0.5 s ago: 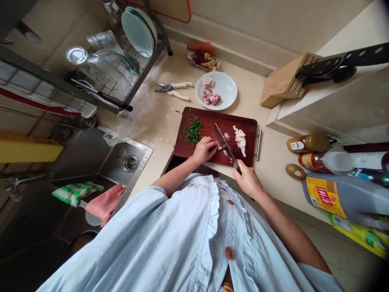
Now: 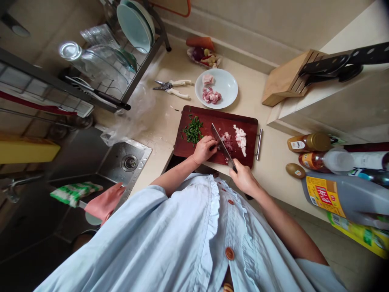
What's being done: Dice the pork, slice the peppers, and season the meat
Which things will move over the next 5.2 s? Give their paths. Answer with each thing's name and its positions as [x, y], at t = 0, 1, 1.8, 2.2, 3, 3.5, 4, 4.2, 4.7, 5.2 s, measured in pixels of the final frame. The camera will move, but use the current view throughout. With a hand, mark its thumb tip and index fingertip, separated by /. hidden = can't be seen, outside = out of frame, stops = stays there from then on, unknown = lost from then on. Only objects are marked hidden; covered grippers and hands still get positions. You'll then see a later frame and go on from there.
steel cleaver with black handle: [224, 148] hidden [233, 145] [235, 152] [235, 156] [229, 152] [227, 154] [225, 154] [225, 149] [226, 156]
left hand: [216, 146]/[218, 146] [211, 148]/[213, 151] [212, 128]/[218, 137] [213, 144]/[221, 139] [216, 140]/[216, 140] [216, 145]/[214, 146] stops

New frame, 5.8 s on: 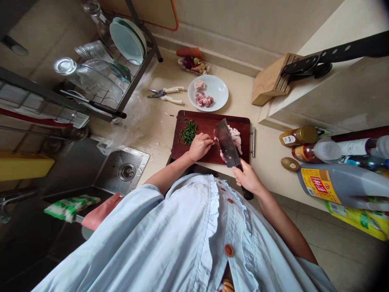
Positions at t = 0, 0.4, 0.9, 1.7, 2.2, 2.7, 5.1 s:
steel cleaver with black handle: [229, 149] [247, 155] [246, 164] [235, 134] [219, 105] [250, 112] [233, 145]
bunch of diced pink pork: [219, 146] [223, 146] [225, 150] [219, 119] [206, 98] stops
left hand: [213, 143]/[213, 144] [217, 132]/[221, 130] [223, 161]/[225, 143] [222, 127]/[220, 113] [203, 100]/[206, 94] unknown
right hand: [233, 169]/[231, 164] [246, 174]/[244, 166] [247, 181]/[245, 175] [235, 152]/[240, 151] [216, 119]/[219, 115] [243, 134]/[250, 135] [233, 169]/[234, 168]

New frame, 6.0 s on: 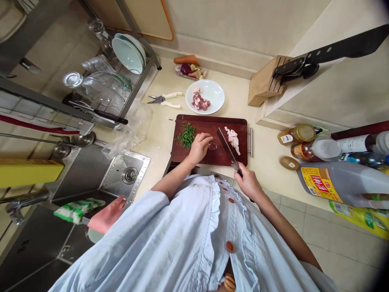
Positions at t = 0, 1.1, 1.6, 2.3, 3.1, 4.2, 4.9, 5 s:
steel cleaver with black handle: [230, 152] [225, 159] [216, 150] [218, 150] [225, 159] [218, 150] [229, 151] [227, 155]
left hand: [210, 141]/[214, 140] [214, 148]/[215, 149] [214, 148]/[215, 148] [214, 149]/[215, 148] [214, 148]/[213, 147] [213, 149]/[213, 148] [211, 145]/[212, 144] [213, 148]/[214, 147]
right hand: [236, 171]/[233, 163] [237, 177]/[234, 168] [227, 168]/[224, 160] [229, 169]/[225, 164] [232, 175]/[229, 173] [228, 170]/[225, 167] [236, 171]/[233, 168] [234, 173]/[230, 169]

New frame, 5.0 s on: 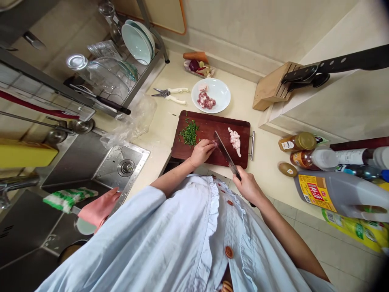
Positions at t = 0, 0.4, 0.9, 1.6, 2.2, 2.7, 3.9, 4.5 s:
left hand: [214, 147]/[216, 147] [216, 147]/[217, 147] [216, 147]/[216, 148] [215, 147]/[216, 148] [213, 147]/[215, 148] [213, 147]/[215, 148] [204, 141]/[205, 141] [208, 145]/[208, 145]

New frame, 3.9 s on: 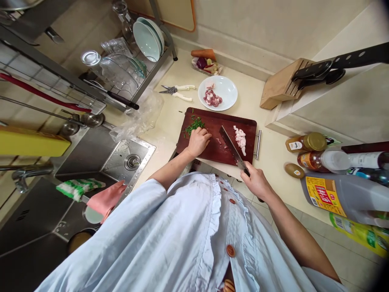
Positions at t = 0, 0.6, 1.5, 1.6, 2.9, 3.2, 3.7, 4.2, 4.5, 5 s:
steel cleaver with black handle: [233, 150] [233, 151] [225, 153] [227, 156] [241, 161] [242, 159] [239, 152] [243, 166] [239, 165] [234, 144]
lean pork strips: [220, 142] [218, 143] [215, 144] [216, 144] [221, 144] [222, 146] [222, 146] [221, 143] [221, 144] [225, 133]
left hand: [209, 138]/[210, 139] [213, 142]/[213, 142] [212, 144]/[213, 146] [213, 145]/[213, 147] [215, 134]/[222, 137] [216, 140]/[222, 141] [220, 143]/[226, 133] [212, 135]/[221, 132] [214, 140]/[222, 137] [222, 133]/[227, 131]
right hand: [242, 171]/[238, 166] [238, 171]/[236, 168] [233, 170]/[230, 169] [234, 171]/[231, 170] [256, 181]/[251, 173] [247, 178]/[246, 176] [244, 170]/[247, 170] [245, 183]/[250, 185] [241, 182]/[245, 185] [233, 160]/[238, 162]

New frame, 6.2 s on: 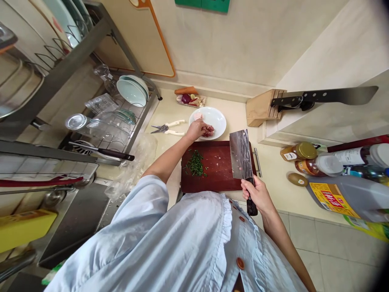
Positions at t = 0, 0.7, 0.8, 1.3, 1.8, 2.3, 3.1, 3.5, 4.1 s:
steel cleaver with black handle: [243, 161] [247, 164] [248, 164] [253, 167] [265, 175] [267, 185] [267, 190] [246, 181] [245, 178]
pale fatty pork chunk: [198, 116] [198, 116] [198, 116] [198, 116] [198, 116] [198, 116] [199, 115] [207, 122] [228, 172]
left hand: [207, 131]/[209, 131] [205, 126]/[207, 125] [204, 125]/[206, 126] [214, 156]/[216, 156] [218, 167]/[220, 170] [202, 121]/[205, 121] [201, 113]/[201, 112] [208, 123]/[208, 118] [226, 173]/[227, 168]
right hand: [241, 179]/[241, 175] [245, 183]/[246, 181] [246, 183]/[247, 182] [250, 186]/[255, 190] [261, 196]/[267, 201] [264, 204]/[268, 209] [263, 207]/[265, 214] [248, 199]/[250, 199] [250, 197]/[249, 193]

